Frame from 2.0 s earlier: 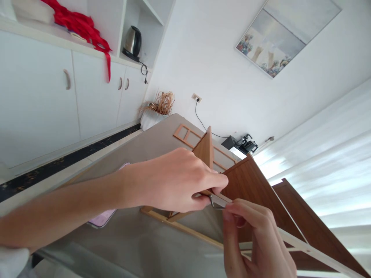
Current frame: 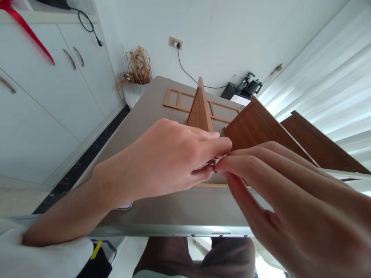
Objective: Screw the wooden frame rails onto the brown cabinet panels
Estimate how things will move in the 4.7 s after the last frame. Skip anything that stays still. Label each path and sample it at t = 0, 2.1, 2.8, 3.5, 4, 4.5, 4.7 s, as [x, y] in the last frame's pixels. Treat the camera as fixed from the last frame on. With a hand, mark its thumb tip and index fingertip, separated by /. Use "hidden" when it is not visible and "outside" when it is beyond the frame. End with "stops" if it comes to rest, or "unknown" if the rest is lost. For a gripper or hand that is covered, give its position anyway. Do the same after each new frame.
small metal hex key: [215, 168] [237, 196] [243, 200] [243, 199] [239, 202] [219, 177] [216, 175]
small brown wooden shelf panel: [201, 112] hidden [193, 139] [197, 135] [221, 149] [211, 125] [209, 120]
right hand: [236, 186]/[242, 214] [245, 203]/[237, 196] [253, 208]/[241, 199] [253, 208]/[241, 199] [251, 214]/[237, 202] [230, 184]/[231, 185] [226, 181]/[227, 182]

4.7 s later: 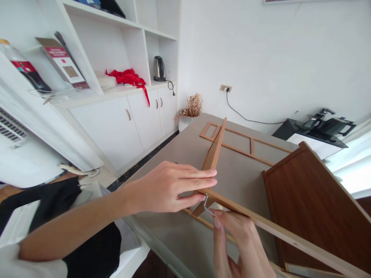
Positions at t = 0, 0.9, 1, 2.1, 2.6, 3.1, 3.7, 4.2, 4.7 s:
small metal hex key: [208, 208] [207, 204] [206, 203] [207, 206] [207, 203] stops
right hand: [219, 220]/[213, 217] [226, 223]/[216, 213] [226, 223]/[216, 211] [228, 222]/[215, 216] [228, 222]/[215, 211] [229, 221]/[215, 212] [227, 229]/[206, 208] [235, 231]/[219, 236] [230, 228]/[227, 246]

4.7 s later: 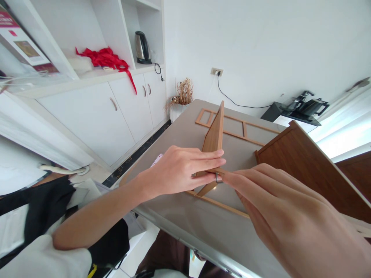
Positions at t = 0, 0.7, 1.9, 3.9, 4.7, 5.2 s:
small metal hex key: [218, 181] [218, 181] [222, 181] [238, 219] [220, 182] [220, 182]
small brown wooden shelf panel: [214, 140] [212, 139] [213, 158] hidden [212, 138] [209, 139]
right hand: [245, 198]/[244, 213] [241, 195]/[224, 187] [237, 187]/[225, 182] [246, 225]/[240, 222] [236, 189]/[228, 189] unknown

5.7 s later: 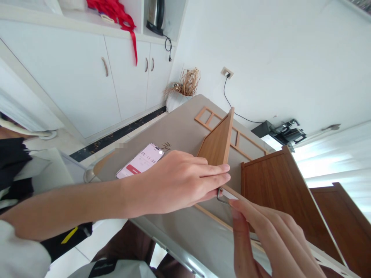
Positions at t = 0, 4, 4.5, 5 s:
small brown wooden shelf panel: [217, 147] hidden hidden [225, 172]

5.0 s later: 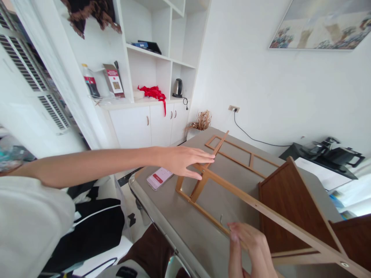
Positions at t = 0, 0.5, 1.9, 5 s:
small metal hex key: hidden [205, 177] [199, 172] [238, 227]
left hand: [202, 179]/[215, 163] [205, 176]/[215, 165] [205, 175]/[215, 165] [188, 160]/[189, 156]

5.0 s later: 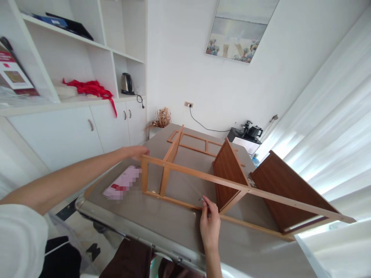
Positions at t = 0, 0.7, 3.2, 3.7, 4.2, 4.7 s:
small metal hex key: [201, 199] [198, 199] [164, 197] [164, 198] [164, 199] [160, 195]
left hand: [151, 159]/[152, 155] [151, 202]/[150, 208] [155, 203]/[160, 201] [155, 207]/[158, 206] [153, 204]/[160, 200] [153, 206]/[157, 206]
right hand: [203, 203]/[203, 199] [199, 205]/[200, 202] [170, 198]/[171, 202] unknown

